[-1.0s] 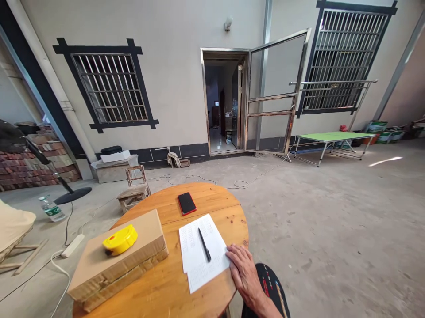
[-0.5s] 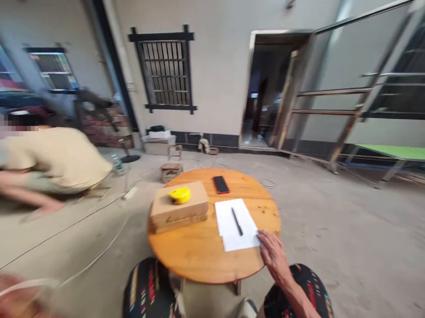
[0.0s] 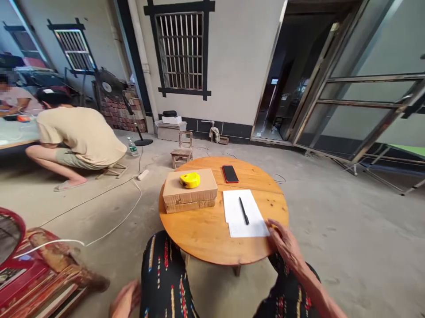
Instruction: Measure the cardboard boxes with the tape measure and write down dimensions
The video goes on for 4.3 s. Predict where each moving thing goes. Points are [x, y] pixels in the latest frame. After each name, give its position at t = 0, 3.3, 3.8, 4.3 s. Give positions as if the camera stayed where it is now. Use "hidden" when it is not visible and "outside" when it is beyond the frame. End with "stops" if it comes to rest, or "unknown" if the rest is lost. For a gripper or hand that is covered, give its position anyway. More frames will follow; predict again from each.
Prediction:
yellow tape measure: [190, 180] hidden [237, 185] hidden

